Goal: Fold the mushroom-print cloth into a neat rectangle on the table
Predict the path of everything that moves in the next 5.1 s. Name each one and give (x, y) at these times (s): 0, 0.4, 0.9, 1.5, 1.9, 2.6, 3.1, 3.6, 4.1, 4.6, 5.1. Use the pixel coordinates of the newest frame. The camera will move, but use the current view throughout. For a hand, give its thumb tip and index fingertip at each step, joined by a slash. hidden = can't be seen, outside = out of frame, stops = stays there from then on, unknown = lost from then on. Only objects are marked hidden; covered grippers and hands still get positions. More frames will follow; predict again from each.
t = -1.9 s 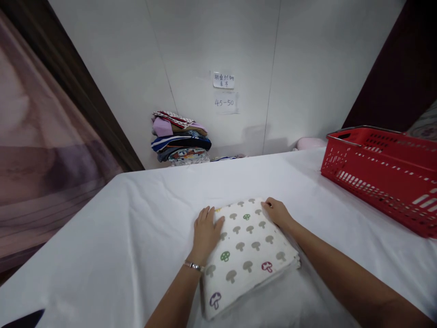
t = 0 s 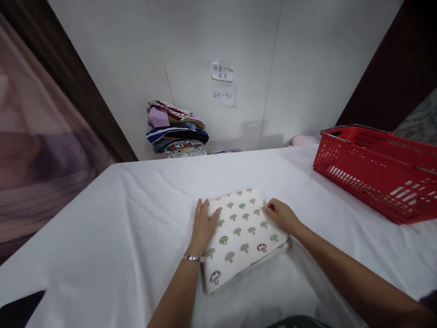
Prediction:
left hand: (218, 211)/(208, 200) (220, 222)/(208, 210) unknown
right hand: (265, 207)/(269, 212) (266, 212)/(269, 215) (274, 211)/(275, 216) (262, 205)/(267, 207) (263, 206)/(265, 209) (229, 229)/(229, 207) (245, 217)/(248, 201) (221, 221)/(222, 201) (226, 213)/(230, 196) (242, 208)/(246, 194) (255, 220)/(252, 204)

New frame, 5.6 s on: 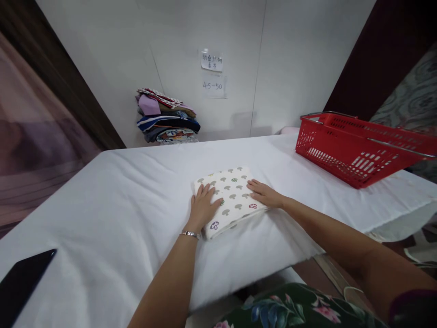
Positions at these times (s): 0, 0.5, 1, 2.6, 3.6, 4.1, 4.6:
white mushroom-print cloth: (229, 199) (233, 199) (233, 197) (221, 200) (214, 196) (210, 196) (227, 180)
left hand: (221, 198)/(216, 188) (220, 200)/(215, 189) (220, 184)/(210, 176) (196, 188)/(187, 184) (192, 220)/(205, 206) (231, 226)/(237, 206) (217, 206)/(228, 194)
right hand: (251, 193)/(246, 185) (262, 196)/(260, 187) (261, 198)/(258, 188) (245, 189)/(243, 185) (239, 208)/(242, 212) (230, 171)/(240, 167) (253, 172)/(255, 168)

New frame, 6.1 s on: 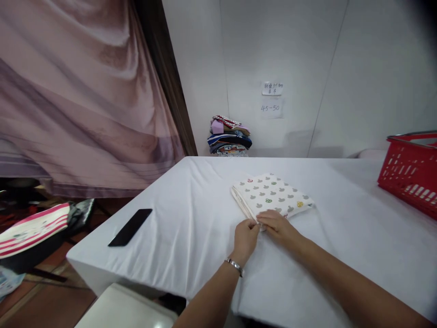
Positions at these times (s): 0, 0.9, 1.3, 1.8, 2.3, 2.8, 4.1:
left hand: (258, 225)/(260, 231) (252, 214)/(254, 220) (251, 215)/(253, 220) (249, 200)/(248, 206) (249, 201)/(247, 208) (246, 206)/(247, 209) (238, 194)/(238, 196)
right hand: (264, 224)/(255, 221) (258, 214)/(259, 220) (258, 216)/(258, 222) (256, 222)/(256, 222) (254, 224)/(253, 220) stops

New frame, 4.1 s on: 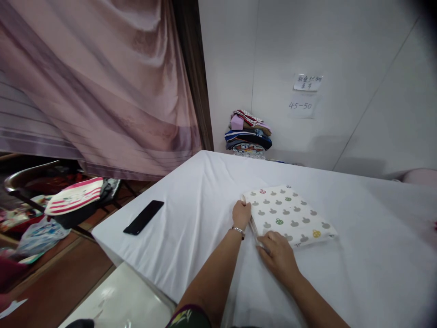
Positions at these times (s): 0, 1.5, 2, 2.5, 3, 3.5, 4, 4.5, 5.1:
white mushroom-print cloth: (287, 215) (284, 215) (281, 215) (283, 215) (285, 215) (285, 215) (288, 216) (289, 217) (291, 226)
left hand: (249, 204)/(248, 206) (264, 210)/(261, 202) (264, 209)/(262, 202) (267, 212)/(269, 203) (271, 221)/(273, 213) (272, 223)/(274, 215) (272, 221)/(272, 213) (259, 208)/(256, 198) (256, 210)/(250, 201)
right hand: (260, 245)/(257, 242) (280, 248)/(273, 244) (326, 232)/(324, 218) (333, 230)/(322, 218) (333, 230)/(323, 217) (333, 230)/(324, 213) (280, 239)/(277, 223) (284, 234)/(279, 223) (315, 216)/(317, 208)

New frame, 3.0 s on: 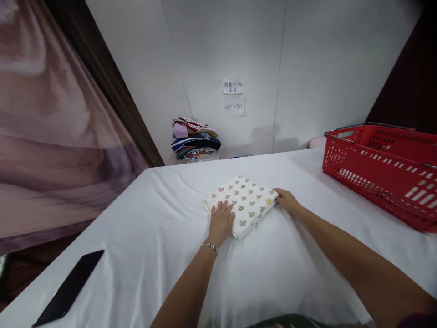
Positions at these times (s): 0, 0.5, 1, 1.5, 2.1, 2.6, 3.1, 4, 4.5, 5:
white mushroom-print cloth: (243, 203) (243, 203) (244, 203) (245, 203) (250, 210) (255, 215) (256, 214) (251, 211) (251, 207) (248, 206)
left hand: (233, 213)/(233, 206) (233, 215)/(234, 207) (233, 213)/(233, 206) (220, 206)/(216, 198) (218, 209)/(212, 204) (228, 215)/(226, 200) (227, 217)/(225, 202) (226, 216)/(225, 201) (228, 215)/(226, 200) (251, 223)/(250, 211)
right hand: (277, 198)/(269, 192) (276, 199)/(268, 189) (243, 225)/(238, 212) (245, 219)/(240, 212) (264, 194)/(265, 187) (238, 194)/(237, 183) (236, 193)/(237, 186) (267, 193)/(272, 193) (267, 187)/(269, 183) (256, 216)/(253, 207)

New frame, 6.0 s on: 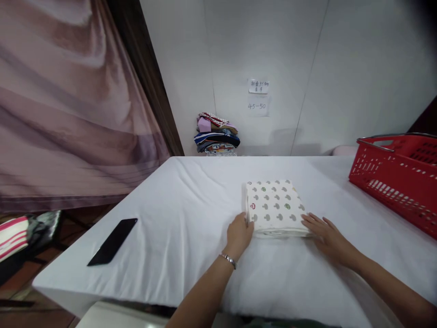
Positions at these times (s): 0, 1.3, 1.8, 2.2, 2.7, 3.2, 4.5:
left hand: (251, 222)/(249, 215) (247, 213)/(249, 209) stops
right hand: (315, 238)/(301, 222) (250, 209)/(254, 212) (253, 209)/(255, 212) (253, 209)/(254, 212) (250, 208)/(253, 210) (253, 206)/(254, 209) (255, 208)/(255, 210)

